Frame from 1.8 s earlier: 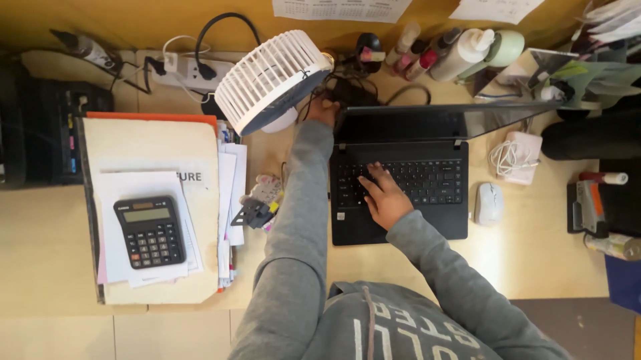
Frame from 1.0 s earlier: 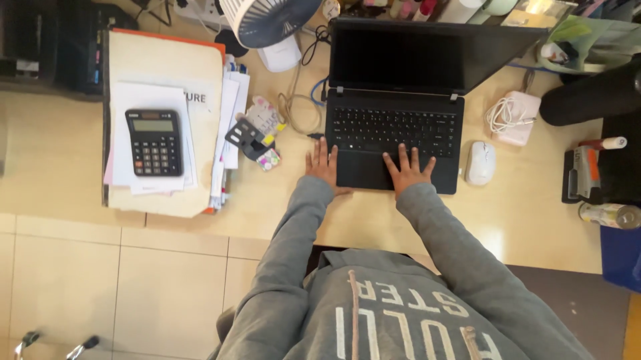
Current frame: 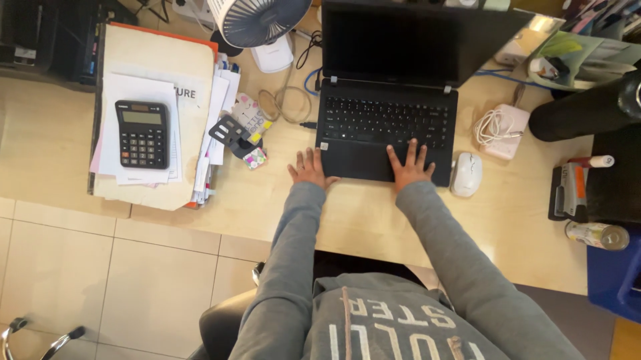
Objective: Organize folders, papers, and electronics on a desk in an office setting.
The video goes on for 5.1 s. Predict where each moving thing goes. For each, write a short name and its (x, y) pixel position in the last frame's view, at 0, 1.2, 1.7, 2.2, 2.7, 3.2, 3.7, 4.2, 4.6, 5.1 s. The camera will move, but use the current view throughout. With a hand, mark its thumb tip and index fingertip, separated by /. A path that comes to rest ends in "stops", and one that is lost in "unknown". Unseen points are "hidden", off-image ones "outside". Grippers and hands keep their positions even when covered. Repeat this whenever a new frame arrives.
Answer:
black calculator: (142, 135) (142, 135) (142, 135) (142, 135) (168, 136) (152, 118) (315, 123) (478, 185) (471, 182) (473, 176)
left hand: (340, 180)/(315, 147) (333, 196)/(311, 170) (331, 193)/(317, 180) (219, 173)/(206, 165) (171, 144)/(141, 130) (129, 111)/(134, 114) (302, 119)/(306, 119) (446, 182)/(446, 162) (451, 186)/(447, 164) (444, 186)/(442, 166)
right hand: (404, 175)/(389, 146) (360, 204)/(354, 172) (357, 195)/(353, 171) (276, 180)/(273, 177) (206, 147)/(221, 133) (163, 135)/(190, 106) (287, 150)/(336, 108) (450, 203)/(500, 181) (450, 198)/(496, 177) (452, 191)/(497, 175)

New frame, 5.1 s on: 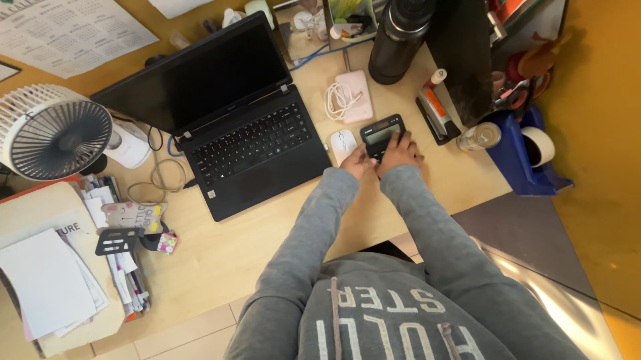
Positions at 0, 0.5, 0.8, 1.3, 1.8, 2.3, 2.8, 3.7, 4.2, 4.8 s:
black calculator: (386, 141) (394, 152) stops
left hand: (374, 160)/(365, 143) (357, 174)/(353, 158) (356, 155)/(354, 140) (457, 15)/outside outside outside (441, 11)/outside outside outside outside
right hand: (375, 165)/(401, 129) (355, 171)/(365, 154) (373, 149)/(377, 135) (475, 8)/outside outside outside outside outside (502, 1)/outside outside

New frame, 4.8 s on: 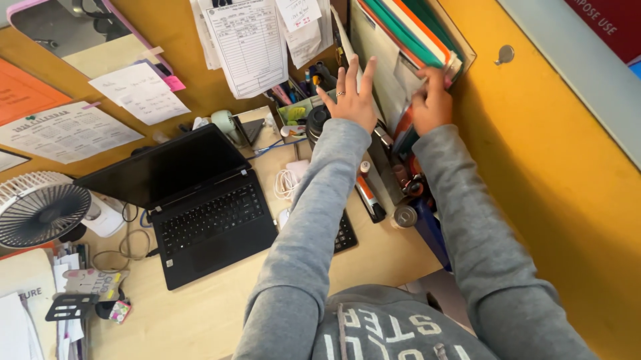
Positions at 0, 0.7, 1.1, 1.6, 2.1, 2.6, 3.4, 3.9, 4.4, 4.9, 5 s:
white sheet of paper: hidden hidden hidden hidden hidden hidden (387, 86) (384, 78) (386, 63) stops
orange folder: hidden (397, 62) (394, 65) (401, 62) (398, 58) (401, 56) (392, 59) (389, 57) (362, 56) (358, 61) (359, 61)
left hand: (362, 96)/(371, 59) (369, 99)/(390, 55) (382, 110)/(378, 78) (369, 98)/(391, 72) (370, 102)/(380, 65) (369, 93)/(389, 63) (369, 104)/(362, 93) (368, 106)/(366, 89) (367, 107)/(362, 93) stops
right hand: (417, 92)/(419, 71) (414, 98)/(418, 85) (415, 98)/(423, 79) (411, 108)/(399, 96) (418, 98)/(422, 63) (409, 110)/(401, 89) (411, 103)/(409, 81) (391, 103)/(402, 84) (410, 74)/(414, 79) (416, 75)/(418, 73) (415, 75)/(418, 73)

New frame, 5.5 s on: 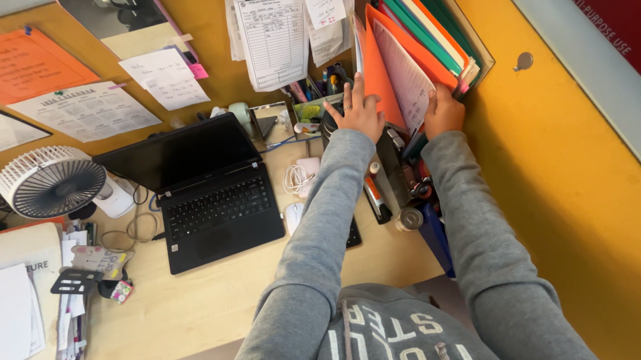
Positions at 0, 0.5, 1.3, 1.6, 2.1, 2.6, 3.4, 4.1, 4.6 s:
white sheet of paper: (405, 77) (402, 78) (401, 71) (401, 75) (416, 61) (416, 59) (332, 85) (126, 251) (52, 295)
left hand: (380, 117)/(376, 102) (380, 117)/(376, 101) (380, 117)/(376, 102) (381, 118)/(376, 101) (382, 115)/(377, 99) (381, 114)/(377, 99) (298, 100)/(317, 87) (135, 270)/(129, 255) (63, 345)/(58, 342)
right hand: (432, 89)/(433, 86) (412, 106)/(425, 89) (415, 104)/(423, 96) (413, 106)/(421, 100) (442, 83)/(451, 70) (443, 82)/(450, 69) (350, 139)/(329, 108) (158, 268)/(125, 273) (66, 305)/(39, 310)

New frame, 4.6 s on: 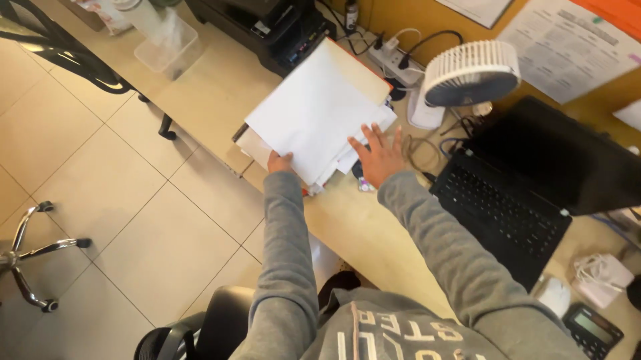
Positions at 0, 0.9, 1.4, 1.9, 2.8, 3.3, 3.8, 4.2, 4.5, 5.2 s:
white sheet of paper: (316, 115) (327, 101) (369, 147) (462, 203) (447, 189) stops
left hand: (291, 153)/(288, 147) (286, 142)/(278, 130) (324, 162)/(323, 146) (428, 195)/(436, 173) outside outside outside outside outside outside
right hand: (366, 154)/(350, 139) (385, 140)/(387, 115) (424, 160)/(432, 152) (514, 245)/(521, 238) outside outside outside outside outside outside

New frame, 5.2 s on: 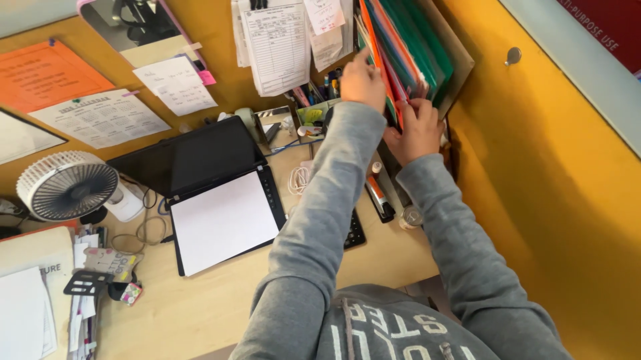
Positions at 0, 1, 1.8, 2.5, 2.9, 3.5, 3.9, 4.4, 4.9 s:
orange folder: (381, 66) (290, 153) (242, 199) (226, 217) (219, 225) stops
red folder: (394, 75) hidden hidden hidden hidden hidden (365, 60) (378, 86) (393, 69)
left hand: (375, 70)/(367, 48) (269, 136)/(284, 120) (212, 264)/(202, 252) (197, 239)/(178, 225) (237, 233)/(233, 216) (365, 134)/(364, 104) (387, 110)/(383, 99) (373, 116)/(373, 97) (396, 112)/(387, 92)
right hand: (388, 130)/(398, 109) (295, 198)/(267, 171) (256, 216)/(256, 206) (230, 253)/(236, 231) (257, 238)/(262, 218) (364, 118)/(354, 110) (403, 94)/(398, 82) (422, 92)/(424, 72) (418, 92)/(427, 69)

